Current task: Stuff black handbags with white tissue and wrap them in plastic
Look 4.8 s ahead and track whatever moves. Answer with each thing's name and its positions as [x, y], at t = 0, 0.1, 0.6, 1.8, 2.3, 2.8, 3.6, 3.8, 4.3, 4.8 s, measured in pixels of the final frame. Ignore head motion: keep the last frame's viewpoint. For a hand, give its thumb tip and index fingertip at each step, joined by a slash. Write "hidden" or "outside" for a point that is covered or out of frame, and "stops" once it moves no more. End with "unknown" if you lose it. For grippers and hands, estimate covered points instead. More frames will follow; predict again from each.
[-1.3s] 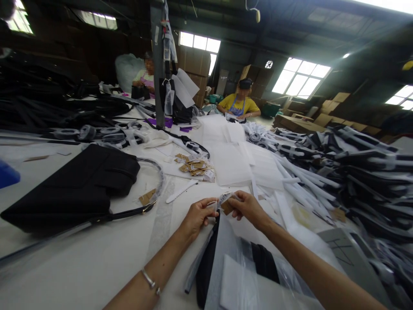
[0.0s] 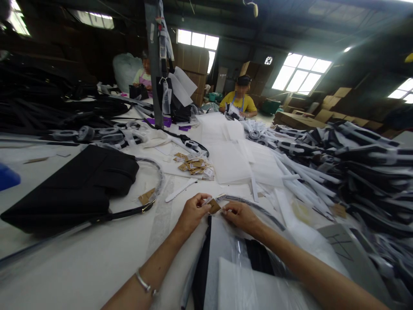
black handbag wrapped in tissue and plastic: [245, 271] [245, 271] [242, 265] hidden hidden [269, 261] [253, 278] [256, 281] [255, 280] [254, 272]
brown paper tag: [214, 207] [212, 204] [187, 210] hidden hidden hidden hidden hidden hidden hidden
coiled strap in plastic: hidden hidden hidden hidden hidden [267, 222] [240, 222] [238, 222] [230, 218] [232, 220]
left hand: [211, 205]/[211, 198] [208, 203]/[208, 199] [179, 214]/[182, 210] unknown
right hand: [226, 213]/[221, 215] [228, 213]/[221, 210] [218, 210]/[208, 210] unknown

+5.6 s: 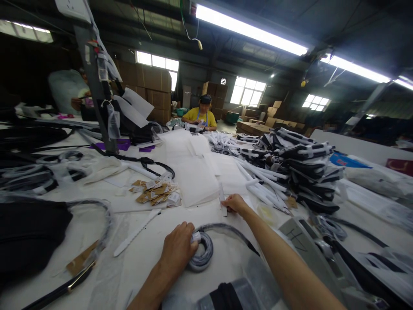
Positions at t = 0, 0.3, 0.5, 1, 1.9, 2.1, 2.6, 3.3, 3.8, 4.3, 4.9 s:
black handbag wrapped in tissue and plastic: [226, 300] [226, 300] [226, 300] [226, 300] [226, 300] [226, 300] [226, 300] [226, 300] [226, 300] [226, 300] [225, 309]
coiled strap in plastic: [200, 251] [200, 251] [200, 251] [201, 251] [201, 251] [201, 251] [201, 251] [198, 252] [197, 248] [197, 247] [192, 246]
thin cardboard strip: [223, 200] [227, 196] [230, 198] [202, 204] [204, 228] [195, 228] [211, 220] [209, 234] [203, 256] [203, 254] [192, 247]
thin cardboard strip: [223, 200] [227, 195] [230, 198] [201, 203] [202, 224] [210, 204] [240, 197] stops
left hand: [191, 242]/[193, 237] [192, 242]/[193, 238] [192, 241]/[193, 237] [198, 217]/[195, 211] [205, 219]/[199, 211] [199, 215]/[193, 210] [211, 224]/[205, 211] [194, 235]/[194, 222] [191, 238]/[193, 233] [193, 232]/[195, 229] [187, 219]/[185, 220]
right hand: [221, 201]/[225, 206] [226, 199]/[228, 204] [227, 201]/[229, 205] [212, 213]/[212, 215] [210, 239]/[208, 229] [220, 215]/[217, 212] [223, 250]/[205, 218] [228, 227]/[226, 227] [213, 263]/[214, 259] [202, 247]/[200, 246] [191, 238]/[194, 235]

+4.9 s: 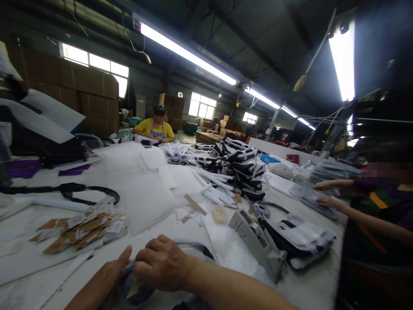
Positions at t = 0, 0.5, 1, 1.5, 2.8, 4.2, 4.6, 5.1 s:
coiled strap in plastic: [136, 286] [127, 301] [126, 301] [130, 297] outside outside [127, 300] [130, 298]
thin cardboard strip: [135, 287] [136, 256] [133, 255] [129, 257] [139, 279] hidden hidden hidden
left hand: [130, 253]/[128, 254] [134, 260]/[141, 260] [136, 260]/[136, 265] [132, 259]/[128, 268] [135, 308]/[138, 293] [129, 287]/[124, 288] [128, 283]/[125, 289] [130, 284]/[123, 283]
right hand: [134, 276]/[139, 270] [134, 286]/[128, 289] [134, 289]/[129, 294] [132, 275]/[127, 283] [137, 294]/[141, 288] [151, 303]/[134, 266] [271, 233]/[266, 232] [277, 246]/[277, 249]

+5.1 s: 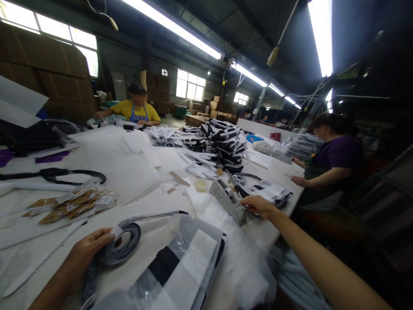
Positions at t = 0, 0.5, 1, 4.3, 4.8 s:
black handbag wrapped in tissue and plastic: [171, 274] [171, 274] [171, 274] [192, 231] [228, 216]
coiled strap in plastic: [121, 243] [116, 246] [115, 251] hidden hidden
left hand: [119, 233]/[114, 235] [118, 234]/[118, 235] [114, 241]/[116, 241] unknown
right hand: [242, 201]/[243, 203] [257, 219]/[258, 222] [106, 247]/[119, 218] [228, 232]/[225, 232] unknown

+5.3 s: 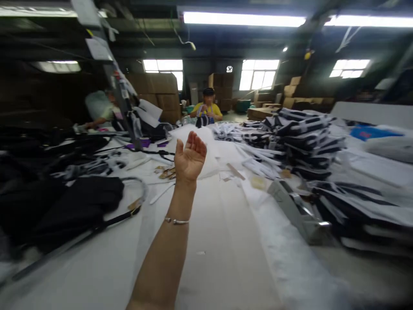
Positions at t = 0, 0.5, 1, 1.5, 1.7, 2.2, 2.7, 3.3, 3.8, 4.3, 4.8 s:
black handbag with gold clasp: [81, 207] [81, 207] [81, 207] [81, 207] [76, 212] [41, 220] [137, 294] [187, 246] [191, 248] [182, 242] [203, 206]
left hand: [179, 140]/[192, 135] [94, 159]/[115, 145] outside/[8, 193] [105, 218]/[102, 212] [112, 227]/[110, 228] outside/[18, 193] [188, 205]/[184, 201] [147, 232]/[150, 230] [187, 297]/[192, 246] [158, 263]/[161, 234] [165, 297]/[160, 241]

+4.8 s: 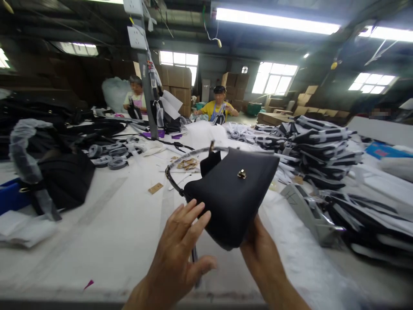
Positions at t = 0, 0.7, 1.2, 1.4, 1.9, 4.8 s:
black handbag with gold clasp: [232, 194] [221, 218] [224, 232] [224, 232] [227, 219] [206, 211]
left hand: [215, 257]/[209, 214] [217, 252]/[223, 228] [191, 255]/[210, 241] [194, 260]/[212, 239] [208, 233]/[217, 219] [197, 217]/[208, 212]
right hand: [252, 208]/[240, 202] [229, 210]/[223, 205] [225, 229]/[226, 237] [224, 231]/[224, 235] [234, 246]/[224, 222] [239, 207]/[233, 211]

